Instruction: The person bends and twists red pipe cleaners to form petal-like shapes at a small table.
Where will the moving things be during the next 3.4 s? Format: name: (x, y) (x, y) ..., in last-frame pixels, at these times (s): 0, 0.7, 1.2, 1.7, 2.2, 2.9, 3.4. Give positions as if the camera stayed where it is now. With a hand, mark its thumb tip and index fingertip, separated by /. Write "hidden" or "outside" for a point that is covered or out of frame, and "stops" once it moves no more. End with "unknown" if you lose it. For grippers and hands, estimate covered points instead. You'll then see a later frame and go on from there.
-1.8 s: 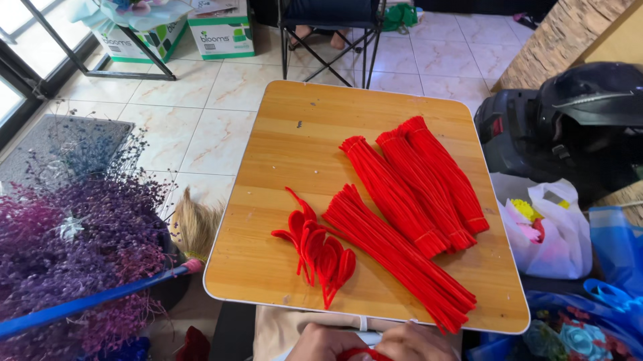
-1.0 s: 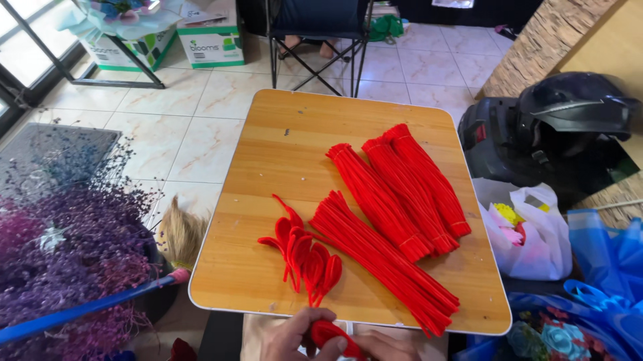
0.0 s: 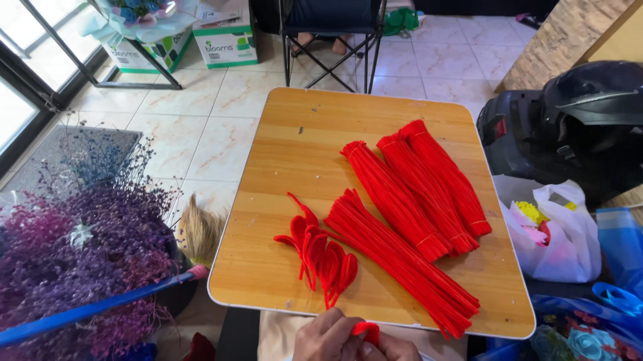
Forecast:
red pipe cleaner petal: (366, 333) (364, 333) (362, 333) (377, 356) outside (375, 352) (376, 342)
left hand: (361, 325)/(361, 325) (359, 343)/(370, 326) (365, 328)/(368, 320) (383, 347)/outside (396, 358)/outside (381, 360)/outside (379, 355)/outside
right hand: (363, 344)/(350, 349) (366, 339)/(361, 332) (368, 340)/(362, 326) (394, 358)/(367, 335) (394, 359)/(379, 353) (389, 333)/(380, 331) (374, 331)/(377, 324)

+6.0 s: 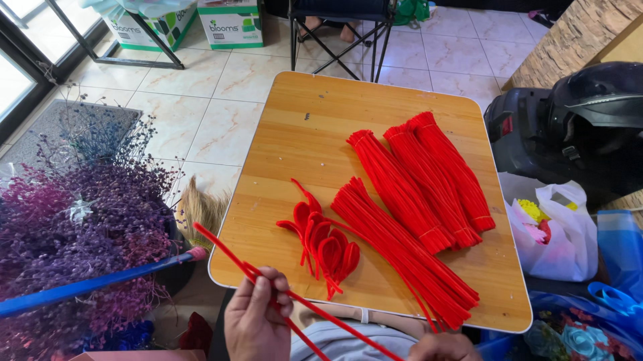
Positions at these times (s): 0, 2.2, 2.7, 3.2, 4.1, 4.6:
red pipe cleaner: (321, 312) (340, 319) (342, 313) (346, 318) (391, 314) (364, 317)
red pipe cleaner: (261, 286) (282, 303) (304, 308) (308, 316) (377, 340) (319, 306)
left hand: (268, 281)/(276, 275) (321, 290)/(327, 291) (343, 305)/(344, 288) (355, 312)/(357, 320) (378, 353)/outside (356, 317)/(363, 321)

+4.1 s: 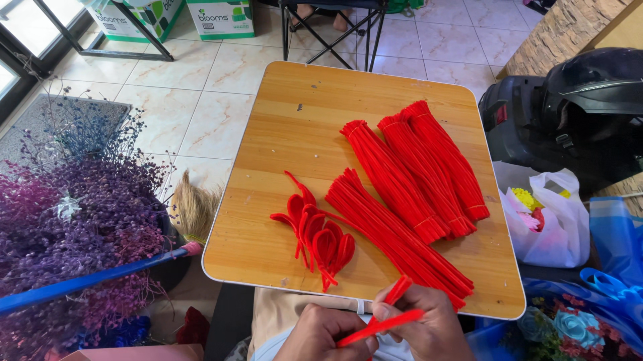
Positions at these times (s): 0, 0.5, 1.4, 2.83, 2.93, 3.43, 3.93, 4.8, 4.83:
red pipe cleaner: (387, 303) (360, 307) (353, 322) (290, 305) (293, 319) (333, 315) (335, 322) (322, 344) (321, 343)
red pipe cleaner: (374, 329) (314, 297) (295, 292) (316, 295) (334, 308) (364, 308) (363, 312) (339, 304) (339, 304)
left hand: (374, 343)/(365, 353) (352, 307)/(359, 311) (344, 308)/(365, 305) (291, 257)/(308, 257) (300, 264)/(314, 263) (364, 304)/(369, 305) (372, 313)/(375, 306) (328, 283)/(337, 283) (328, 283)/(337, 283)
right hand: (377, 308)/(378, 316) (372, 323)/(368, 326) (360, 338)/(350, 353) (416, 360)/(392, 359) (422, 352)/(403, 344) (369, 330)/(368, 312) (368, 337)/(365, 316) (369, 334)/(349, 343) (370, 336)/(349, 341)

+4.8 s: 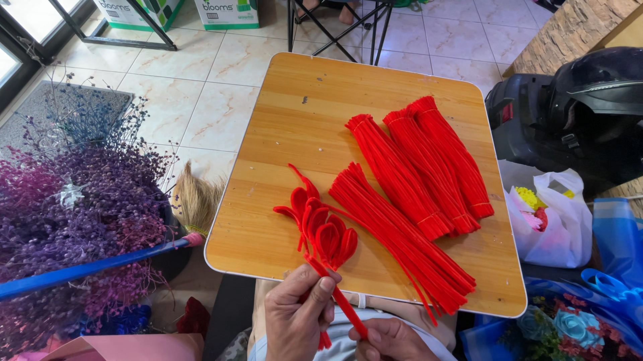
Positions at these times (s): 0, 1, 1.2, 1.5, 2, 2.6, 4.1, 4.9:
red pipe cleaner: (323, 338) (360, 351) (358, 342) (356, 325) (327, 347) (344, 314) (333, 318) (348, 331)
red pipe cleaner: (341, 299) (379, 306) (369, 305) (358, 299) (355, 310) (349, 302) (349, 305) (372, 326)
red pipe cleaner: (392, 254) (392, 254) (392, 254) (392, 254) (392, 254) (392, 254) (408, 266) (345, 305)
left hand: (330, 278)/(340, 278) (372, 329)/(363, 338) (364, 310)/(364, 317) (351, 294)/(356, 303) (351, 293)/(358, 288) (321, 283)/(344, 252) (330, 282)/(330, 276) (356, 300)/(365, 288)
right hand: (370, 331)/(350, 337) (384, 294)/(385, 303) (386, 307)/(385, 311) (363, 320)/(361, 328) (358, 322)/(354, 324) (355, 325)/(349, 316) (401, 257)/(404, 260) (377, 318)/(377, 308)

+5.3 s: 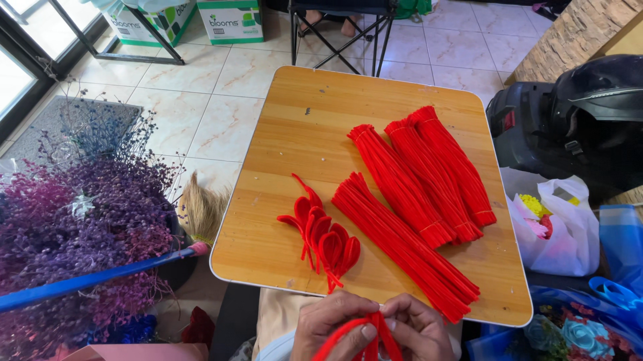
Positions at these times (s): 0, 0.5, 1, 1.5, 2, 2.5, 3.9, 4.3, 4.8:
red pipe cleaner: (370, 346) (348, 350) outside hidden hidden hidden (343, 329) (331, 320) (324, 319)
red pipe cleaner: (388, 339) (359, 352) hidden hidden hidden hidden (357, 324) (349, 312) (340, 310)
red pipe cleaner: (366, 321) (364, 331) (385, 336) (391, 327) (386, 344) (396, 348) (347, 289) (331, 278) (312, 284)
left hand: (373, 323)/(378, 309) (356, 309)/(362, 328) (380, 334)/(404, 336) (383, 330)/(394, 351) unknown
right hand: (388, 320)/(386, 314) (409, 336)/(391, 329) (415, 307)/(400, 317) (428, 302)/(409, 305) (394, 350)/(380, 333) (393, 357)/(390, 350) (402, 297)/(399, 295) (395, 334)/(401, 339) (401, 324)/(397, 318)

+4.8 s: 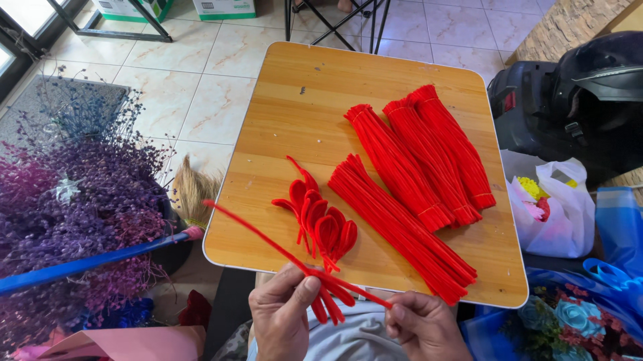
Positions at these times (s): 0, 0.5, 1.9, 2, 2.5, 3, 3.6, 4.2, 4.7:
red pipe cleaner: (320, 307) (320, 311) (346, 324) (347, 325) (354, 324) (369, 308) (367, 310) (380, 319) (377, 308)
red pipe cleaner: (336, 297) (336, 300) (355, 317) (355, 318) (363, 314) (376, 310) (376, 311) (388, 318) (385, 308)
red pipe cleaner: (306, 271) (319, 274) (339, 277) (339, 278) (341, 281) (343, 291) (341, 287) (347, 291) (361, 282)
left hand: (318, 275)/(325, 275) (327, 282)/(329, 286) (359, 292)/(350, 304) (357, 292)/(350, 303) (358, 295)/(353, 304) (341, 315)/(336, 322) (351, 305)/(341, 323) (368, 316)/(366, 316) (370, 299)/(368, 302)
right hand: (397, 309)/(393, 303) (396, 294)/(393, 276) (350, 314)/(349, 311) (349, 319)/(345, 305) (353, 321)/(350, 327) (362, 319)/(362, 332) (362, 317)/(347, 307) (376, 329)/(376, 345) (371, 318)/(354, 309)

